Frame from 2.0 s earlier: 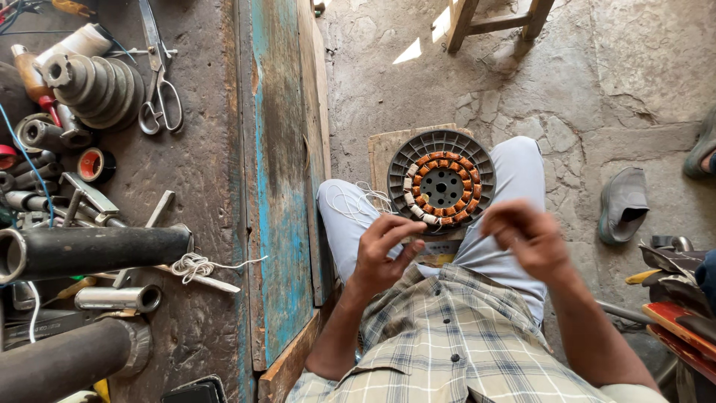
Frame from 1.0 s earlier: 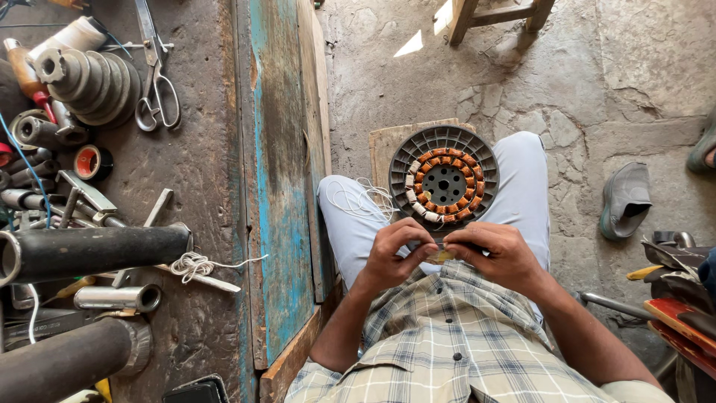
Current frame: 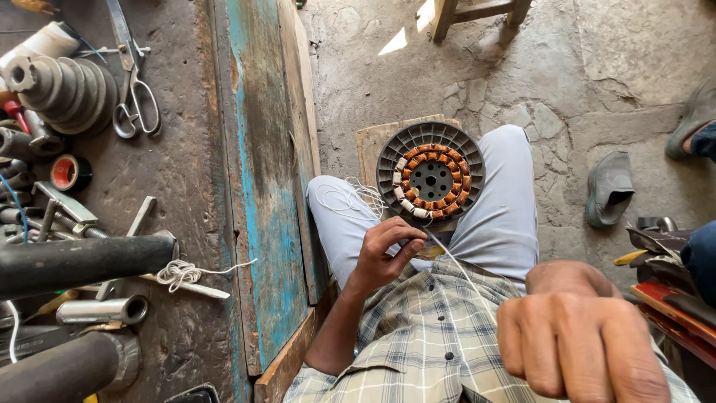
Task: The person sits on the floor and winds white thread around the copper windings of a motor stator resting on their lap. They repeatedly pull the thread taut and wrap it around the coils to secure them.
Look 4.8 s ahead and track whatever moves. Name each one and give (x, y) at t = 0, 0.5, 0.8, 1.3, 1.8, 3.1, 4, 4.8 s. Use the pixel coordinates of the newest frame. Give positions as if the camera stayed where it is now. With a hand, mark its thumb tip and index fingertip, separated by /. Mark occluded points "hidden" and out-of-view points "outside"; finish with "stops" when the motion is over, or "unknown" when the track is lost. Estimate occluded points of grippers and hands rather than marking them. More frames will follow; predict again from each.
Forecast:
white thread: (439, 244) (429, 256) (431, 249) (434, 251) (361, 199) (359, 200) (430, 233) (419, 265)
right hand: outside outside outside outside (447, 252)/(439, 241) (442, 245)/(440, 235) (680, 348)/(656, 380) outside

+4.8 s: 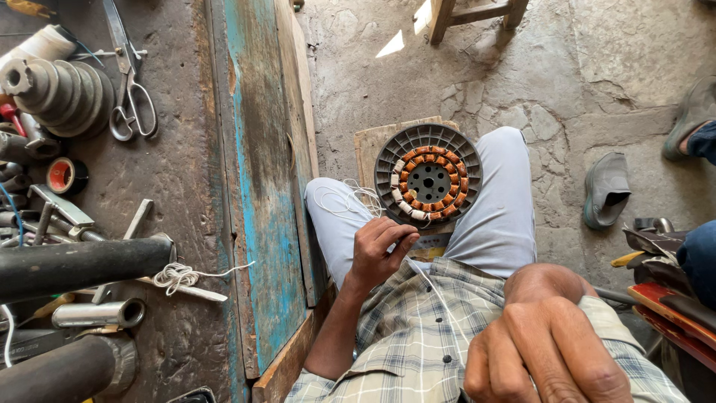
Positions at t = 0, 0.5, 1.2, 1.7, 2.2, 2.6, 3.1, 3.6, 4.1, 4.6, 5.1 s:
white thread: (416, 266) (419, 260) (420, 259) (431, 247) (355, 201) stops
left hand: (418, 237)/(413, 231) (420, 237)/(414, 231) (419, 236)/(413, 231) (419, 235)/(414, 230) (431, 251)/(430, 240) (433, 252)/(429, 247) (397, 229)/(399, 230) (412, 231)/(409, 220) (432, 242)/(430, 233) (415, 234)/(410, 226) (424, 235)/(419, 227)
right hand: outside (635, 400)/outside (617, 381)/outside (619, 353)/(621, 392) (442, 248)/(441, 238) (450, 245)/(451, 240) (470, 229)/(470, 221) (474, 236)/(481, 236) (450, 251)/(455, 245) (463, 219)/(472, 216) (451, 209)/(452, 204)

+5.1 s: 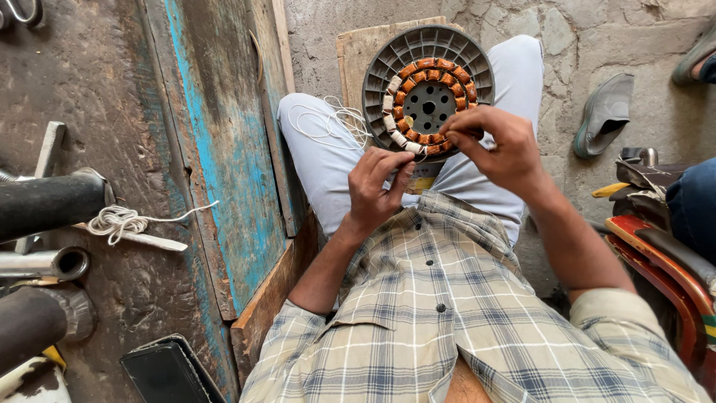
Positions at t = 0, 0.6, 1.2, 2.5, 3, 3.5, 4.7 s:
white thread: (339, 124) (339, 125) (424, 176) (427, 151) (456, 145) (463, 141) (466, 142)
left hand: (415, 164)/(411, 154) (426, 168)/(435, 160) (449, 220)/(450, 202) (401, 181)/(408, 178) (404, 180)/(411, 178) (402, 180)/(408, 180) (406, 176)/(412, 176)
right hand: (449, 135)/(451, 128) (436, 141)/(436, 127) (420, 241)/(408, 211) (662, 58)/(689, 44) (692, 68)/(693, 54) (668, 74)/(624, 83) unknown

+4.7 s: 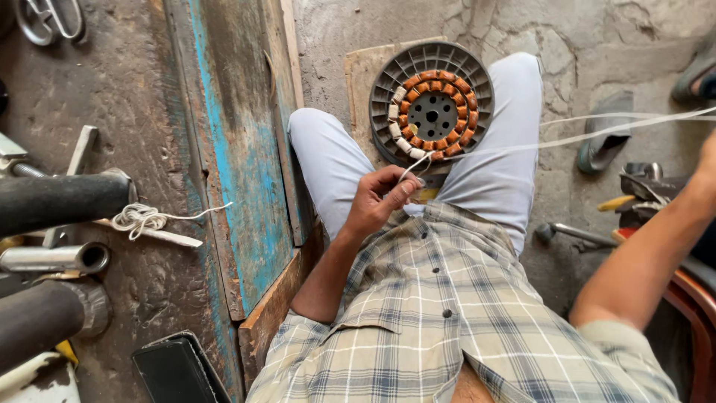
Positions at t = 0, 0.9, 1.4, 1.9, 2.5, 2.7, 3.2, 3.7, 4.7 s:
white thread: (470, 154) (424, 160) (429, 152) (435, 139) (444, 148) (443, 151) (455, 136) (461, 162) (427, 134)
left hand: (412, 187)/(417, 187) (410, 170)/(429, 175) (426, 126)/(436, 116) (422, 149)/(415, 135) (427, 164)/(424, 158) (423, 174)/(421, 169) (429, 175)/(432, 162) (432, 171)/(426, 161) (432, 169)/(436, 168)

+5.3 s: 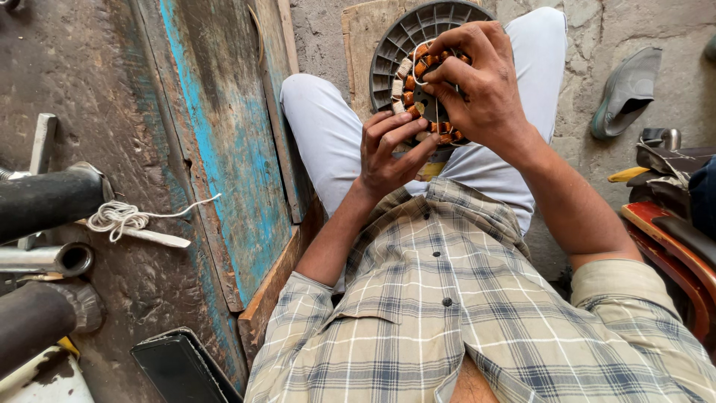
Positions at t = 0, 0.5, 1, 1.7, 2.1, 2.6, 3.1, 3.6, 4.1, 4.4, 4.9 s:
white thread: (434, 107) (447, 97) (560, 109) (509, 130) (483, 144) (485, 144) (439, 184) (522, 175) (487, 181) (444, 155) (437, 113)
left hand: (438, 144)/(438, 140) (446, 146)/(436, 133) (443, 140)/(434, 130) (436, 129)/(429, 119) (441, 137)/(430, 123) (430, 135)/(422, 122) (432, 135)/(425, 123) (449, 182)/(455, 174) (411, 194)/(412, 194) (417, 155)/(412, 143) (314, 118)/(310, 121)
right hand: (429, 84)/(439, 83) (501, 87)/(523, 40) (678, 85)/(698, 59) (461, 181)/(447, 181) (458, 169)/(453, 188) (427, 194)/(430, 195) (439, 222)/(449, 212) (608, 186)/(585, 189) (587, 175)/(567, 172) (471, 172)/(470, 161) (534, 108)/(541, 102)

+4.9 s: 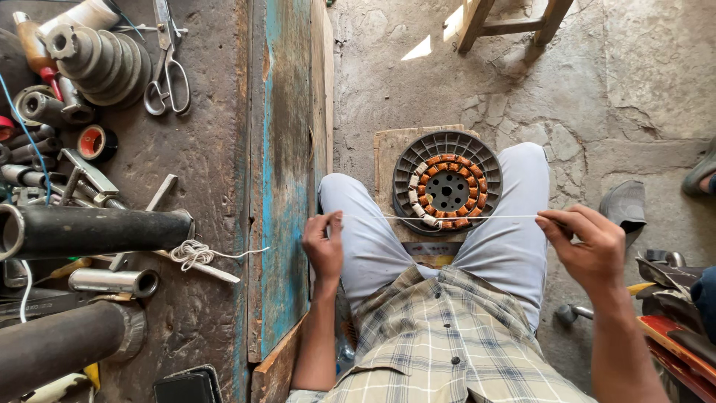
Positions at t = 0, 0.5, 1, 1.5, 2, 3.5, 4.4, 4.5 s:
white thread: (447, 218) (436, 223) (435, 223) (430, 247) (428, 252) (408, 214) (442, 249) (441, 245)
left hand: (345, 213)/(342, 215) (357, 217)/(366, 220) (317, 208)/(328, 210) (419, 252)/(421, 243) (427, 256)/(425, 237) (370, 218)/(357, 202) (440, 259)/(438, 243) (425, 248)/(427, 242)
right hand: (527, 221)/(532, 216) (486, 233)/(491, 226) (495, 235)/(499, 225) (447, 255)/(450, 246) (443, 258)/(445, 248) (478, 239)/(479, 232) (452, 255)/(451, 243) (459, 252)/(458, 241)

